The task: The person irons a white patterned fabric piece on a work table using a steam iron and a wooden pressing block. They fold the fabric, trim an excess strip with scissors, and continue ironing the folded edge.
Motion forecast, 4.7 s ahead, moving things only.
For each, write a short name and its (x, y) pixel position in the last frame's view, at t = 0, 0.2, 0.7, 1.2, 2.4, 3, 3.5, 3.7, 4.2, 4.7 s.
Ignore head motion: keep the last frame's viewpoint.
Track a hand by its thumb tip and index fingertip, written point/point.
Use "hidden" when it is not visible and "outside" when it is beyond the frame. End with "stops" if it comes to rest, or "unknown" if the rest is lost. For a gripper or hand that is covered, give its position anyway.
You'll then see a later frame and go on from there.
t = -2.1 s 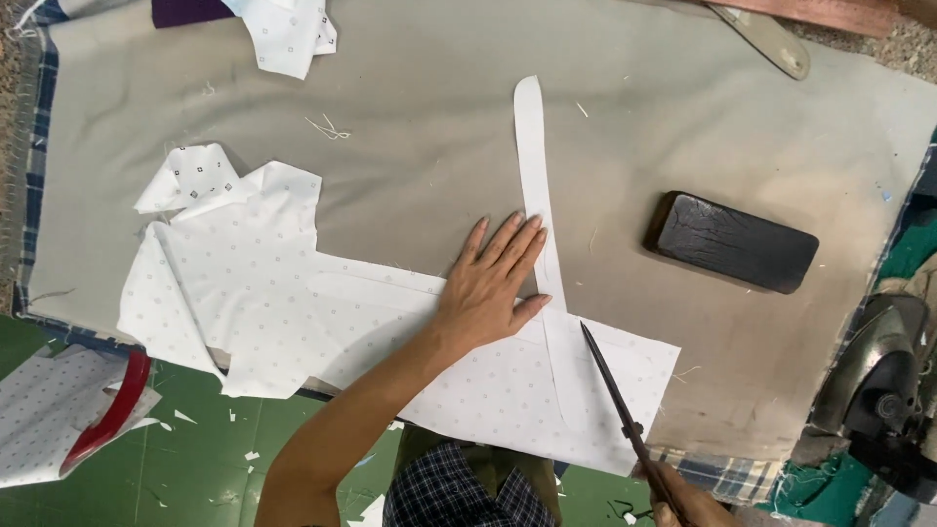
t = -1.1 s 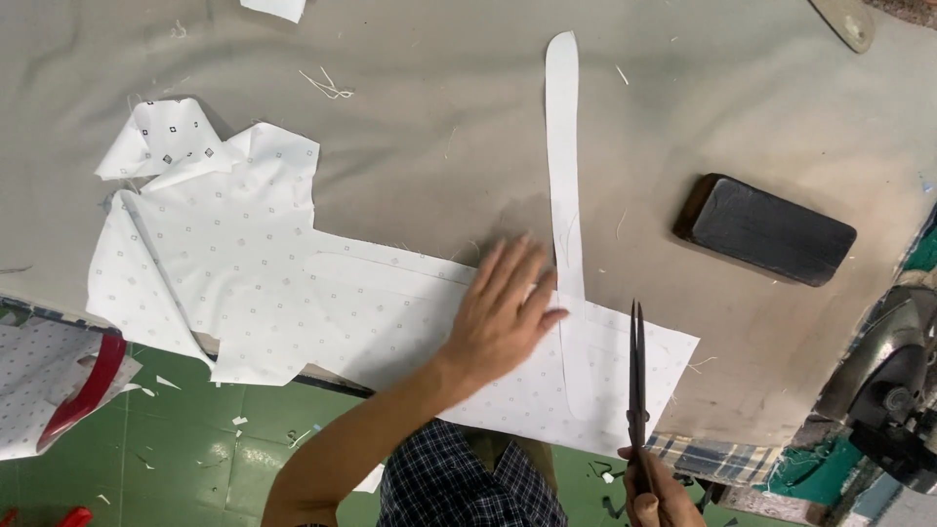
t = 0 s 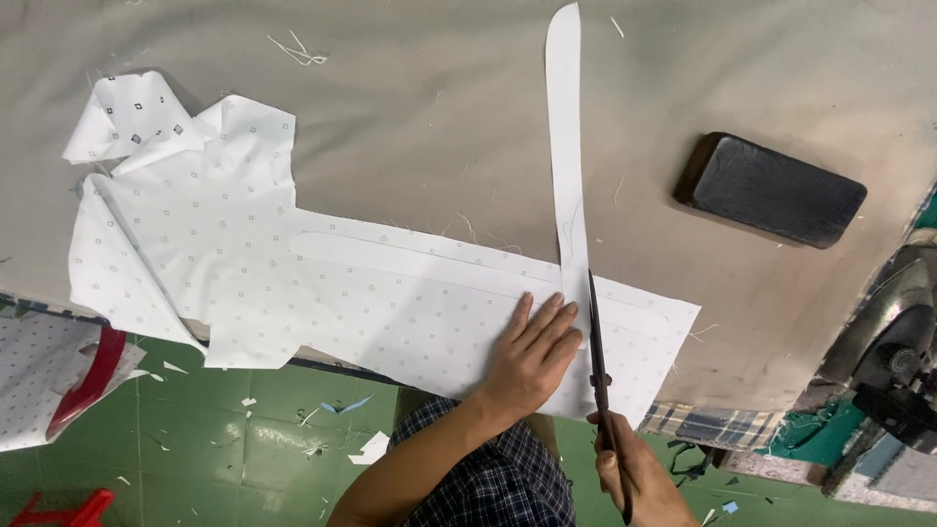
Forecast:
large dark tailor's scissors: (600, 381) (598, 379) (594, 377) (596, 379) (596, 360) (594, 356) (593, 354) (592, 352) (589, 330) (588, 322)
long white collar strip: (570, 205) (570, 205) (570, 205) (570, 205) (570, 205) (566, 192) stops
left hand: (574, 334)/(577, 338) (572, 334)/(577, 337) (576, 335)/(577, 336) (577, 335)/(577, 337) (591, 365)/(576, 331) (565, 251)/(570, 194) stops
right hand: (599, 445)/(581, 425) (596, 442)/(577, 423) (588, 440)/(575, 427) (588, 443)/(581, 428) (595, 428)/(579, 410) (592, 422)/(575, 407) (588, 419)/(578, 414) (590, 416)/(572, 405) (581, 396)/(570, 388) (584, 390)/(571, 378)

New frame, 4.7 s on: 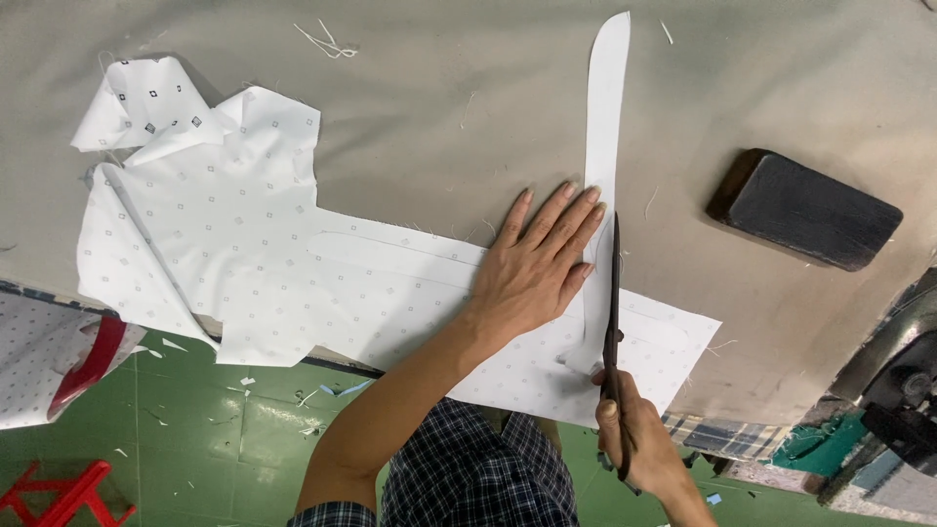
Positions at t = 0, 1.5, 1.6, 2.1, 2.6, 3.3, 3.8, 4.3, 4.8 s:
large dark tailor's scissors: (613, 337) (635, 411) (631, 401) (618, 388) (618, 387) (902, 51) outside stops
long white collar strip: (602, 201) (605, 221) (604, 216) (604, 216) (604, 220) (368, 337) (279, 456) (487, 302) (709, 495)
dark wooden pressing block: (807, 209) (807, 209) (807, 209) (807, 209) (807, 209) (807, 209) (831, 179) (854, 180) (854, 180)
left hand: (593, 261)/(603, 205) (606, 302)/(613, 245) (605, 301)/(612, 244) (603, 301)/(609, 245) (604, 297)/(608, 240) (352, 358)/(323, 340) (220, 419)/(230, 389) (501, 323)/(505, 255) outside/(678, 508)
right hand: (605, 404)/(587, 387) (644, 467)/(612, 456) (636, 461)/(605, 448) (608, 451)/(596, 432) (617, 451)/(599, 434) (907, 149)/(919, 96) (722, 194)/(770, 134) (812, 455)/(867, 469) (735, 450)/(711, 444)

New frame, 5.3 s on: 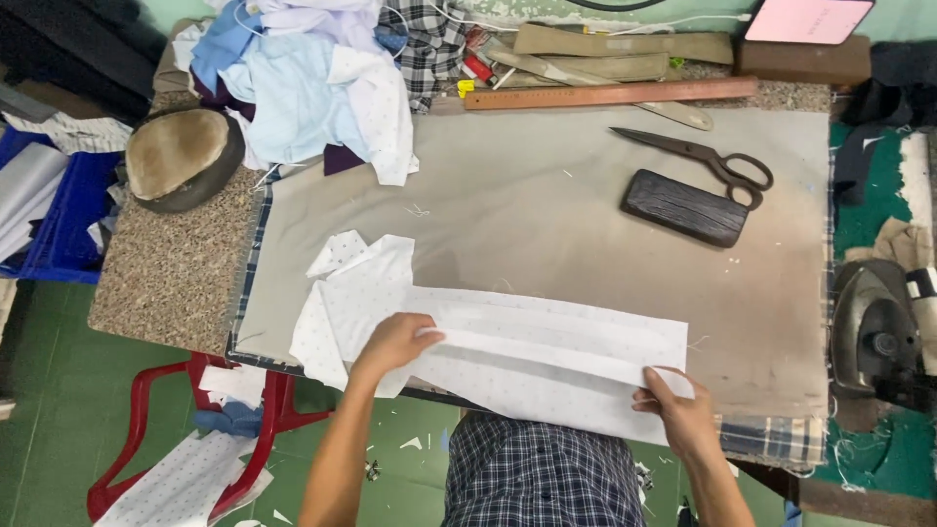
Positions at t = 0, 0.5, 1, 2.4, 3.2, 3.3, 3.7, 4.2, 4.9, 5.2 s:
long white collar strip: (539, 356) (527, 321) (533, 316) stops
steam iron with wrapped handle: (883, 337) (883, 337) (883, 337) (883, 337) (883, 337) (883, 337) (883, 337) (892, 340) (788, 301) (787, 303)
left hand: (444, 334)/(432, 344) (502, 350)/(487, 315) (498, 348)/(481, 314) (498, 347)/(480, 315) (496, 338)/(472, 302) (494, 338)/(471, 303) (486, 348)/(460, 307) (572, 428)/(561, 377) (594, 378)/(591, 350) (625, 376)/(598, 336)
right hand: (649, 372)/(649, 371) (563, 358)/(567, 327) (603, 378)/(617, 347) (604, 381)/(618, 350) (621, 372)/(637, 334) (620, 372)/(636, 335) (699, 377)/(731, 354) (906, 308)/(935, 316) (765, 281)/(798, 257) (774, 279)/(791, 259)

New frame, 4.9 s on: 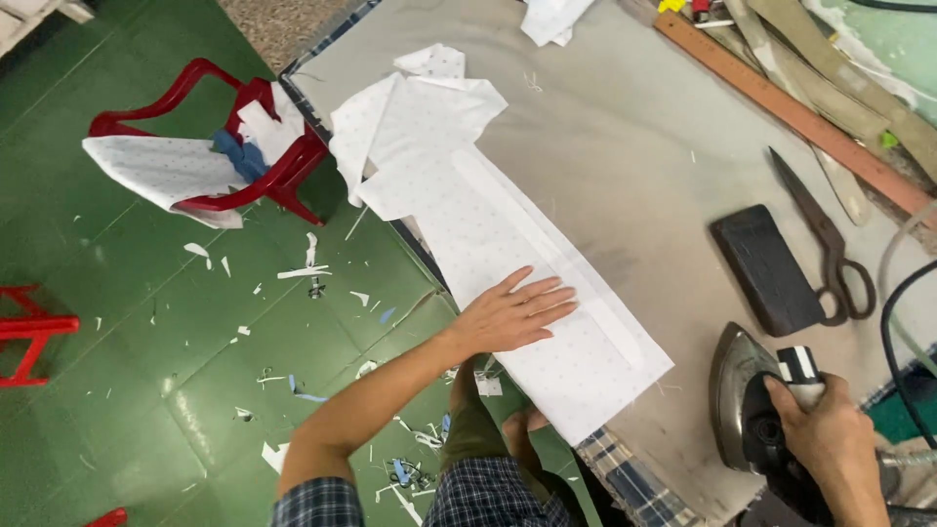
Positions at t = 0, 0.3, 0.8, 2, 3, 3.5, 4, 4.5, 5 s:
steam iron with wrapped handle: (773, 417) (772, 415) (753, 439) (761, 458) stops
left hand: (556, 332)/(576, 304) (581, 354)/(589, 306) (619, 386)/(634, 336) (621, 383)/(639, 338) (565, 306)/(569, 258) stops
right hand: (771, 385)/(819, 392) (785, 386)/(814, 385) (769, 409)/(804, 420) (612, 385)/(635, 353) (604, 386)/(624, 354) stops

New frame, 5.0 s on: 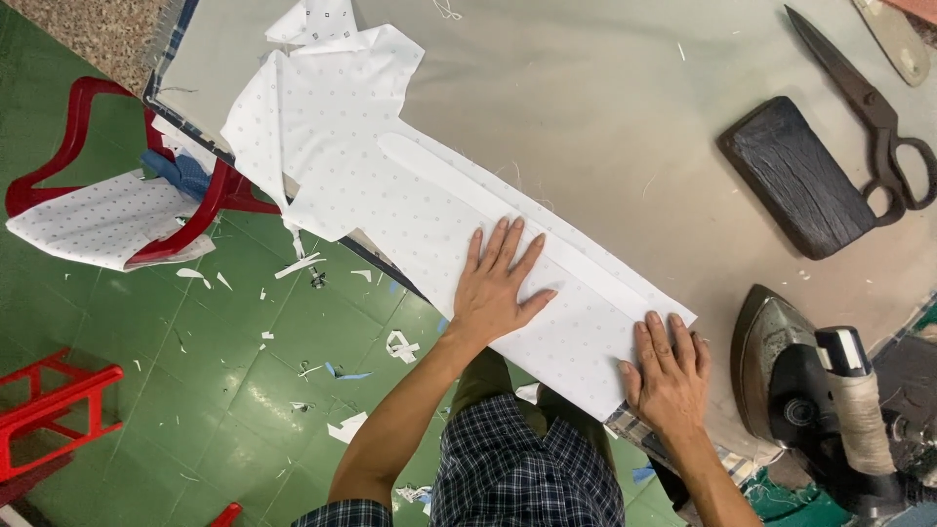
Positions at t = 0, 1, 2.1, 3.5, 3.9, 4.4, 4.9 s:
steam iron with wrapped handle: (814, 403) (814, 403) (814, 403) (814, 403) (814, 403) (814, 403) (724, 293)
left hand: (556, 291)/(544, 236) (511, 259)/(489, 203) (508, 259)/(494, 207) (448, 214)/(421, 165) (451, 214)/(425, 166) (462, 212)/(440, 163) (551, 293)/(535, 246)
right hand: (624, 362)/(635, 324) (537, 290)/(548, 245) (539, 288)/(548, 248) (490, 269)/(500, 215) (492, 268)/(502, 217) (501, 263)/(513, 217) (717, 277)/(758, 259)

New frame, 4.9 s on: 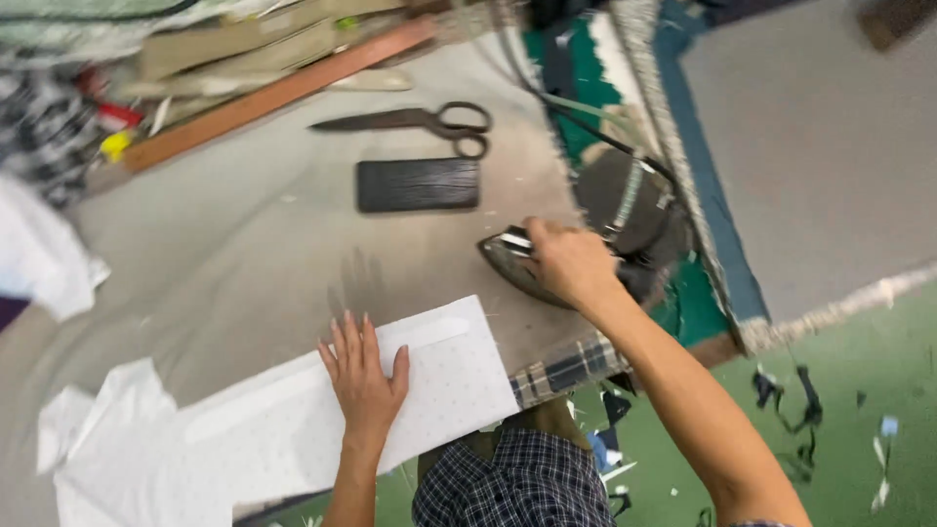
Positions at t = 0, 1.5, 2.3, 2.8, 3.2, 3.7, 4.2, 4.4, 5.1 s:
steam iron with wrapped handle: (556, 268) (610, 323) (614, 328) (606, 360) (592, 356) (578, 354) (580, 353) (581, 352) (615, 358)
left hand: (401, 347)/(364, 317) (460, 354)/(458, 315) (500, 364)/(483, 317) (502, 364)/(484, 316) (502, 364)/(484, 317) (501, 363)/(483, 316) (435, 346)/(405, 304) (429, 350)/(400, 309) (450, 359)/(424, 319)
right hand: (526, 265)/(544, 237) (605, 360)/(632, 312) (617, 339)/(633, 291) (608, 378)/(626, 331) (585, 384)/(602, 340) (556, 380)/(584, 342) (557, 378)/(593, 351) (559, 378)/(595, 351) (618, 427)/(650, 369)

